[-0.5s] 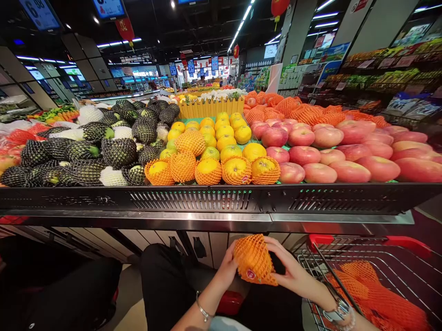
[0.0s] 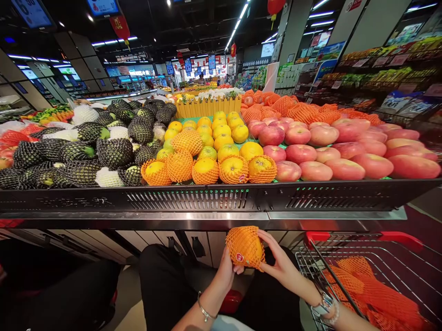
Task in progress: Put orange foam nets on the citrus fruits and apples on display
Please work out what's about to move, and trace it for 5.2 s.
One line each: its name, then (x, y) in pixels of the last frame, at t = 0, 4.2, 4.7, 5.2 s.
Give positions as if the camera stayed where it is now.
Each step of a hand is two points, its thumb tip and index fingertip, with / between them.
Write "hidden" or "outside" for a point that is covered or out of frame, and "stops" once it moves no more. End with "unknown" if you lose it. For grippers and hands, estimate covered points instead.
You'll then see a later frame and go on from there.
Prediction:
citrus fruit in orange foam net with sticker: (245, 247) (245, 132) stops

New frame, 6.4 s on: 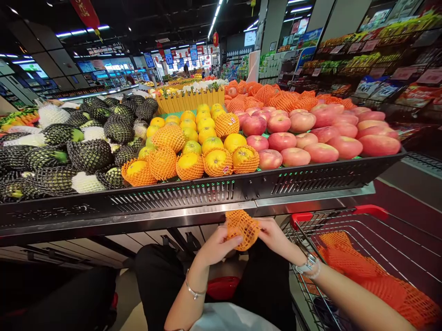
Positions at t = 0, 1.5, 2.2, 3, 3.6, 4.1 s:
yellow citrus fruit: (235, 143) hidden (238, 131) (225, 205) (224, 221) (239, 226)
light orange foam net: (242, 229) (253, 213) (256, 207) (265, 218) (251, 229) (247, 231)
left hand: (243, 234)/(249, 237) (230, 147)/(244, 142) (242, 138)/(240, 121) (210, 196)/(224, 194) (226, 217)/(220, 207) (244, 229)/(235, 213)
right hand: (247, 226)/(245, 234) (248, 222)/(241, 204) (252, 215)/(245, 203) (267, 221)/(264, 229) (256, 240)/(239, 238) (249, 240)/(234, 229)

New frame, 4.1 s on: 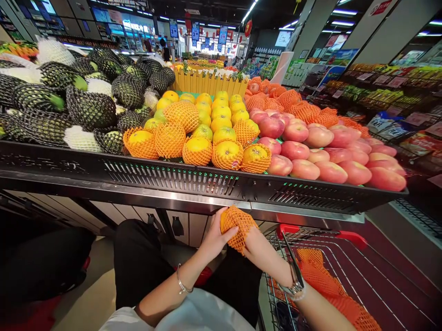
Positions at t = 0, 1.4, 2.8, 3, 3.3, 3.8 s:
yellow citrus fruit: (231, 222) (236, 231) hidden (309, 134) (258, 130) (251, 133)
light orange foam net: (238, 229) (236, 231) hidden (309, 136) (258, 130) (251, 133)
left hand: (237, 226)/(230, 209) (226, 221)/(233, 217) (223, 221)/(228, 216) (223, 221)/(227, 218) (223, 227)/(227, 226) (227, 226)/(232, 228)
right hand: (237, 238)/(225, 224) (246, 244)/(240, 221) unknown

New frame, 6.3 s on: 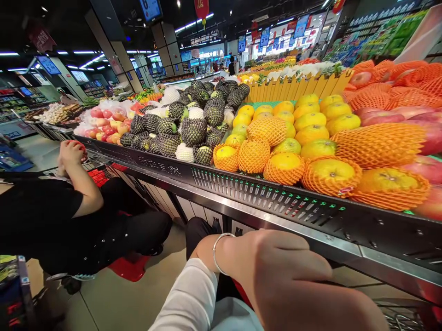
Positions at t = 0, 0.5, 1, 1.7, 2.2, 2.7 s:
red-orange foam net: hidden hidden (366, 318) (312, 247) (323, 254) (321, 274)

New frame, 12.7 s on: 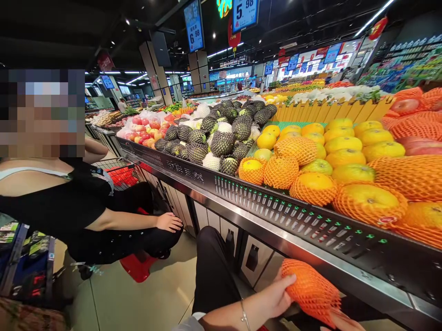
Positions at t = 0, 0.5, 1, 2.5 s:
red-orange foam net: (312, 291) (316, 297) (312, 298) (320, 302)
yellow-green citrus fruit: (305, 286) (309, 294) (308, 295) (318, 301)
left hand: (295, 278)/(301, 270) (301, 291)/(303, 271) (301, 290)/(306, 275) (314, 303)/(307, 275)

